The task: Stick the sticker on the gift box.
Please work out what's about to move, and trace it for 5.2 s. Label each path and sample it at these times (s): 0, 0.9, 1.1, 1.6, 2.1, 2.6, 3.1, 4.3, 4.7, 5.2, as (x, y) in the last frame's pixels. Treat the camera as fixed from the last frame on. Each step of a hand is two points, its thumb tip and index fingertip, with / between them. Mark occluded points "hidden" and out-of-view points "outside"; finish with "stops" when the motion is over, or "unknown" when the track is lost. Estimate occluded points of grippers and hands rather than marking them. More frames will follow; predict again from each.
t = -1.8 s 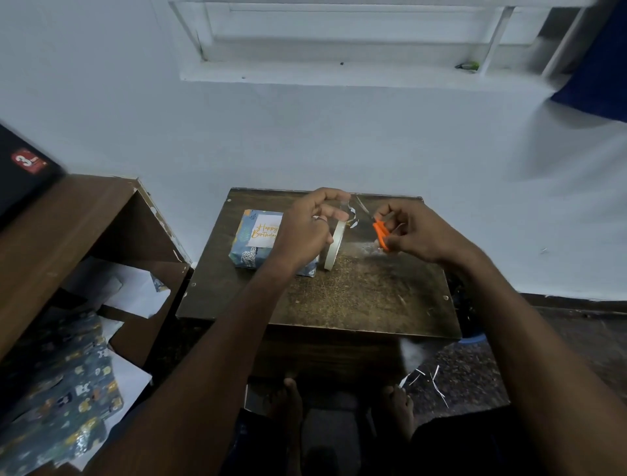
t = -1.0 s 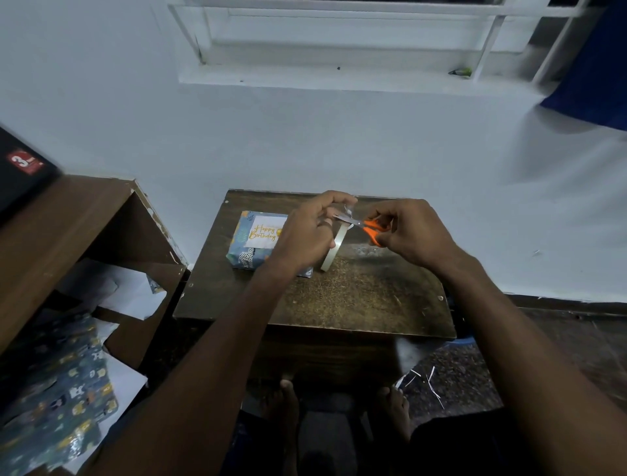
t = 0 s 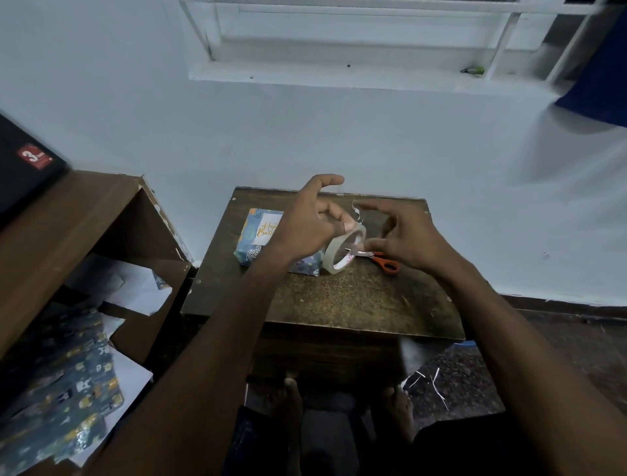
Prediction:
roll of clear tape: (344, 248) (357, 237) (354, 252) (348, 261) stops
left hand: (350, 223)/(340, 182) (335, 215)/(301, 170) (319, 226)/(302, 171) (300, 247)/(299, 197) (299, 251)/(295, 192) (299, 238)/(309, 204) (296, 231)/(314, 205) (295, 210)/(302, 210) (294, 202)/(302, 214) (303, 205)/(305, 213)
right hand: (356, 246)/(354, 206) (364, 243)/(357, 229) (362, 278)/(359, 267) (323, 233)/(323, 216) (310, 240)/(311, 205) (317, 216)/(316, 209) (320, 210)/(318, 220) (318, 222)/(321, 234) (317, 210)/(318, 219) (317, 216)/(319, 230)

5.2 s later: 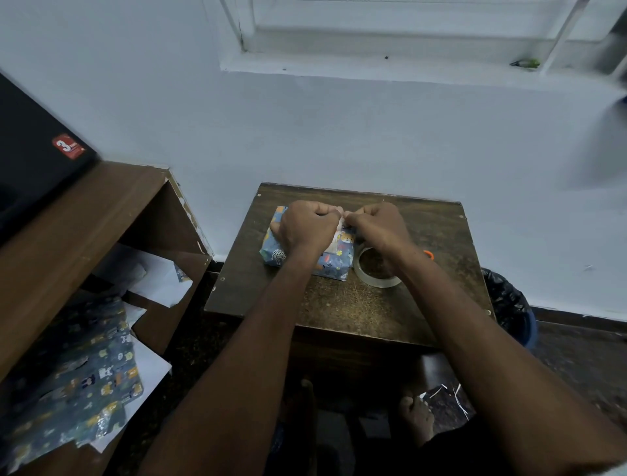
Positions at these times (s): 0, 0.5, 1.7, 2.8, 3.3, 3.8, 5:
roll of clear tape: (378, 265) (378, 265) (378, 265) (391, 259) (387, 255) (402, 262) (378, 267)
left hand: (332, 204)/(335, 212) (334, 207)/(335, 217) (335, 211)/(344, 200) (389, 238)/(396, 230) (393, 228)/(396, 225) (392, 215)/(393, 218) (390, 214)/(393, 214)
right hand: (347, 216)/(349, 231) (348, 217)/(350, 231) (357, 231)/(358, 232) (406, 247)/(394, 252) (408, 241)/(395, 244) (396, 247)/(394, 253) (385, 248)/(382, 249)

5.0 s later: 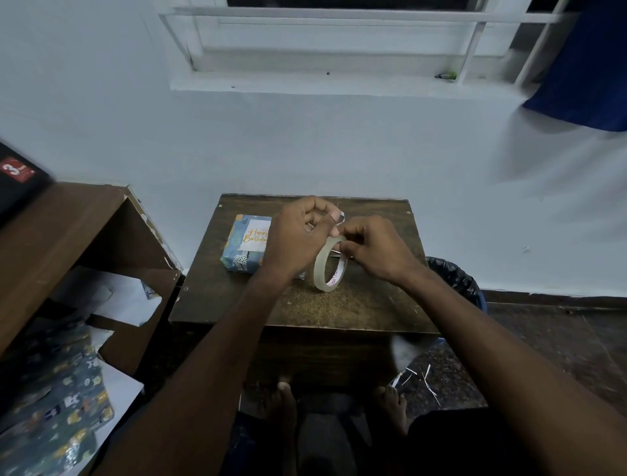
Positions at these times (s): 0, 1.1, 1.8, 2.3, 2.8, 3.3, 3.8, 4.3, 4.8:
orange-handled scissors: (339, 253) (339, 253) (368, 243) (364, 235) (356, 232) (358, 225) (368, 257) stops
roll of clear tape: (330, 263) (332, 270) (325, 255) (325, 251) (330, 252) (329, 251) (325, 257) (330, 257) (337, 256)
left hand: (334, 215)/(337, 214) (336, 236)/(336, 222) (308, 220)/(330, 209) (310, 220)/(332, 209) (313, 219)/(335, 211) (312, 221)/(332, 207) (332, 226)/(326, 203) (337, 227)/(333, 198) (333, 228)/(321, 196)
right hand: (336, 246)/(333, 246) (363, 256)/(359, 236) (381, 243)/(375, 238) (379, 253)/(368, 235) (369, 245)/(355, 227) (366, 238)/(354, 222) (378, 257)/(366, 254) (333, 249)/(326, 226) (339, 245)/(341, 237)

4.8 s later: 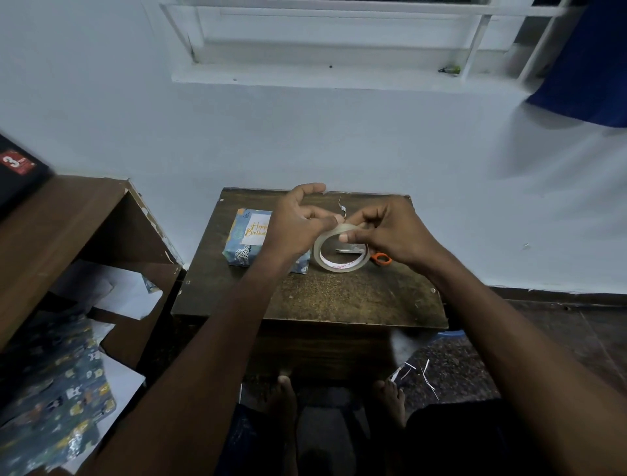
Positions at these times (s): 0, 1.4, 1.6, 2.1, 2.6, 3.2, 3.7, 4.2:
roll of clear tape: (341, 248) (324, 259) stops
left hand: (335, 222)/(323, 190) (240, 225)/(260, 204) (230, 216)/(232, 185) (247, 206)/(250, 209) (240, 205)/(233, 218) (247, 214)/(240, 215) (246, 209)/(242, 219) (242, 210)/(223, 212)
right hand: (341, 239)/(343, 232) (267, 214)/(268, 221) (266, 218)/(261, 224) (266, 214)/(266, 222) (270, 211)/(263, 216) (269, 225)/(258, 213) (262, 225)/(255, 228) (263, 221)/(256, 215)

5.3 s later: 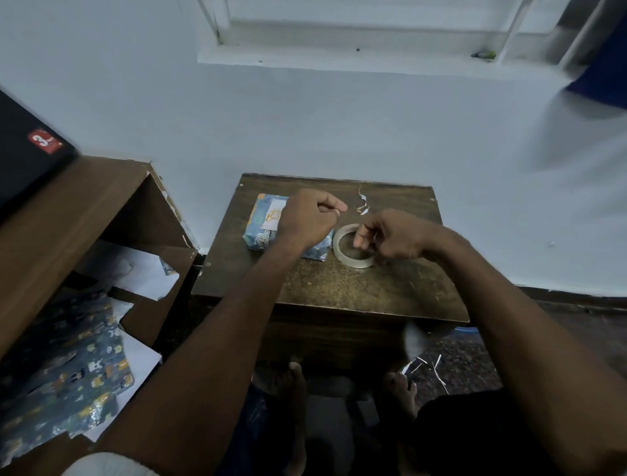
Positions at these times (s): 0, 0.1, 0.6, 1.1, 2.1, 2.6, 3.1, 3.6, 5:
roll of clear tape: (356, 245) (357, 245) (369, 226) (378, 224) (364, 230) stops
left hand: (333, 213)/(343, 211) (339, 215)/(349, 214) (349, 200)/(358, 208) (364, 212)/(365, 208) (346, 191)/(354, 187) (346, 183)/(356, 189) (362, 199)/(363, 189) (355, 194)/(357, 191) (356, 185)/(356, 184)
right hand: (379, 261)/(360, 251) (375, 281)/(363, 265) (384, 221)/(378, 223) (380, 225)/(380, 216) (359, 223)/(353, 203) (364, 218)/(355, 200) (369, 218)/(358, 197) (366, 223)/(361, 205) (366, 216)/(358, 212)

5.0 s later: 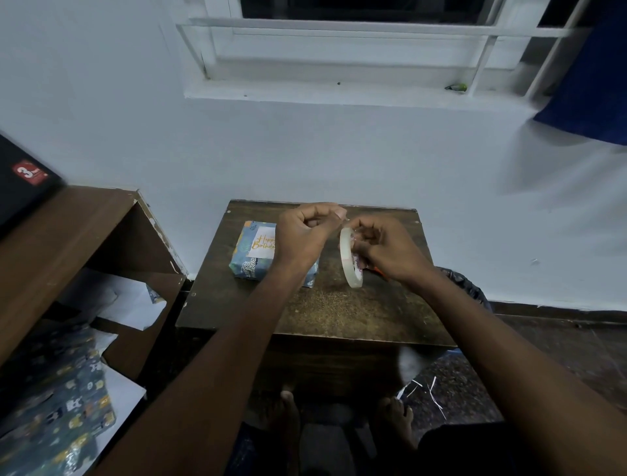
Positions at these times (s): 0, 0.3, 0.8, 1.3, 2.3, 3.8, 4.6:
orange-handled scissors: (373, 270) (373, 270) (373, 270) (373, 270) (392, 248) (374, 239) hidden
left hand: (339, 213)/(340, 212) (337, 216)/(339, 216) (332, 203)/(332, 209) (353, 232)/(353, 221) (332, 234)/(350, 224) (330, 236)/(345, 211) (344, 239)/(340, 204)
right hand: (351, 242)/(343, 239) (348, 242)/(344, 240) (345, 239)/(339, 239) (360, 251)/(343, 234) (404, 254)/(387, 245) (379, 245)/(368, 232) (353, 267)/(346, 229)

